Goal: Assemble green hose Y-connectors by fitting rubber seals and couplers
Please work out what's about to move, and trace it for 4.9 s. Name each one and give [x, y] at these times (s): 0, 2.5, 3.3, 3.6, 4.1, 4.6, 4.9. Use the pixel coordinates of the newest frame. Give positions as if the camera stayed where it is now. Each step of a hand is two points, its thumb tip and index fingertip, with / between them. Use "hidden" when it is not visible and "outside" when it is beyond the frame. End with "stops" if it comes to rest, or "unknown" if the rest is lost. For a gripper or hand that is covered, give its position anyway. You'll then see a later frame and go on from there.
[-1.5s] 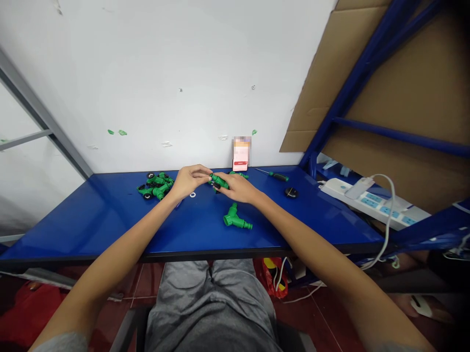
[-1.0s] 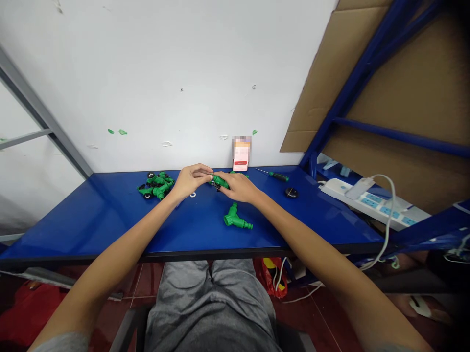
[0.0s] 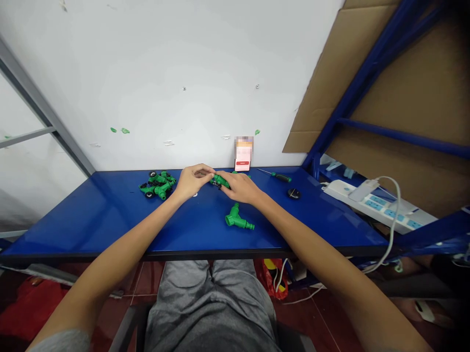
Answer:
green hose Y-connector: [221, 182] [215, 164] [224, 168] [226, 166] [227, 165] [195, 164] [191, 159]
left hand: [215, 175]/[214, 174] [213, 161]/[208, 165] [218, 169]/[216, 171] [221, 174]/[219, 159] [217, 172]/[218, 172] [194, 165]/[191, 164] [186, 167]/[183, 162]
right hand: [222, 186]/[214, 173] [277, 268]/[265, 265] [219, 179]/[217, 172] [223, 175]/[220, 169] [224, 174]/[221, 170] [215, 178]/[212, 169] [217, 179]/[216, 171]

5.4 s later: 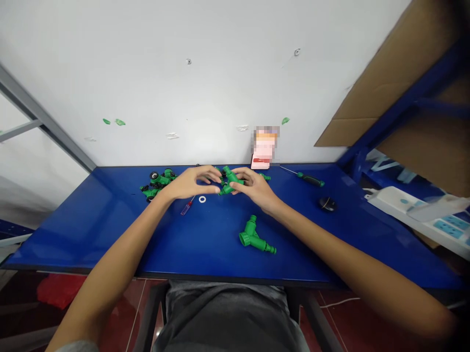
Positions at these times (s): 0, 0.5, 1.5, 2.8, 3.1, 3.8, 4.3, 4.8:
green hose Y-connector: [231, 180] [234, 182] [238, 186] stops
black rubber O-ring: [197, 186] [198, 186] [219, 173] [224, 176] [225, 177] [225, 179] stops
left hand: [217, 190]/[218, 179] [194, 187]/[198, 187] [225, 173]/[219, 172] [228, 180]/[222, 175] [229, 182]/[224, 173] [227, 184]/[226, 174] [227, 187]/[228, 173] [224, 184]/[226, 179]
right hand: [227, 184]/[229, 175] [229, 183]/[229, 176] [231, 187]/[229, 180] [231, 188]/[231, 181] [231, 189]/[230, 180] [232, 186]/[230, 178] [238, 183]/[232, 174] [236, 185]/[230, 175]

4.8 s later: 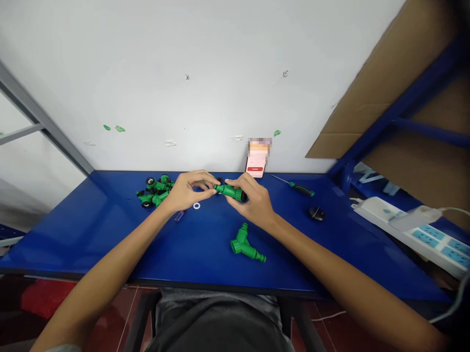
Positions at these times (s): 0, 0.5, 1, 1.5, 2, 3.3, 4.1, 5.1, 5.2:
green hose Y-connector: [231, 193] [229, 195] [179, 179] [177, 179] stops
left hand: [218, 191]/[219, 186] [217, 193]/[216, 189] [174, 173]/[172, 173] [173, 169]/[175, 166] [202, 191]/[209, 186] [198, 179]/[196, 181] [199, 183]/[193, 190] [214, 189]/[216, 185] [218, 190]/[220, 180]
right hand: [229, 192]/[224, 183] [223, 197]/[221, 184] [229, 192]/[222, 189] [230, 193]/[225, 193] [233, 195]/[228, 196] [232, 197]/[228, 198] [231, 195]/[222, 190] [238, 188]/[228, 183] [237, 187]/[228, 182]

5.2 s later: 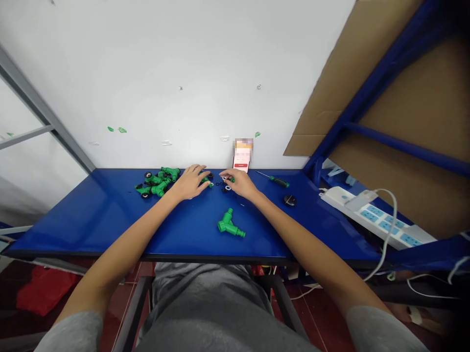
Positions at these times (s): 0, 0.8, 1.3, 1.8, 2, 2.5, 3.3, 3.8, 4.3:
small white washer: [224, 178] [222, 178] [217, 179] [215, 179] [214, 179] [212, 180] stops
left hand: [209, 182]/[211, 175] [212, 186]/[215, 182] [210, 182]/[213, 177] [216, 183]/[215, 177] [215, 183]/[215, 177] [214, 183]/[216, 176] [216, 187]/[218, 183] [214, 185]/[216, 180] [215, 185]/[214, 179]
right hand: [226, 181]/[218, 176] [223, 181]/[217, 177] [216, 182]/[214, 177] [214, 178]/[212, 178] [214, 178]/[212, 178] [210, 184]/[214, 177] [210, 187]/[215, 183] [209, 183]/[214, 182] [210, 183]/[212, 185]

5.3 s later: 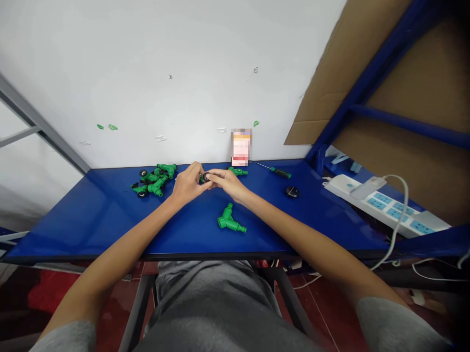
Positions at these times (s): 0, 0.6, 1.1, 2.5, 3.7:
left hand: [209, 178]/[203, 178] [209, 181]/[208, 177] [213, 182]/[216, 175] [211, 183]/[214, 174] [211, 180]/[209, 177]

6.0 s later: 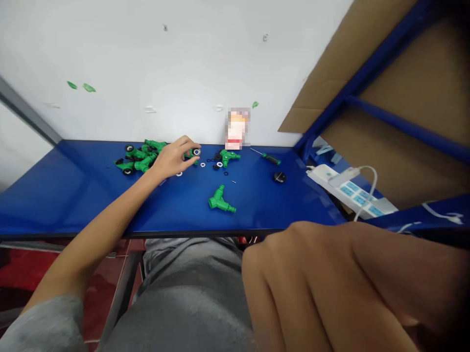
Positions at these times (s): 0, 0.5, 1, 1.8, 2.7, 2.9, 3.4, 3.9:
green hose Y-connector: [189, 154] [189, 154] [189, 154] [194, 156] [225, 133] [221, 137] [217, 148] [211, 154]
black threaded coupler: [197, 152] [199, 154] [195, 152] [187, 154] [182, 162] stops
small white washer: [197, 152] [199, 154] [196, 152] [187, 154] [182, 162] [183, 162] hidden hidden
large white washer: [179, 174] [179, 174] [179, 174] [179, 174] [179, 174] [179, 174] [180, 168] [191, 150]
left hand: [198, 158]/[200, 150] [199, 160]/[202, 152] [194, 157]/[199, 149] [188, 158]/[186, 153] [185, 167]/[185, 160] [185, 167]/[183, 160] [178, 173]/[180, 170] [192, 154]/[195, 150]

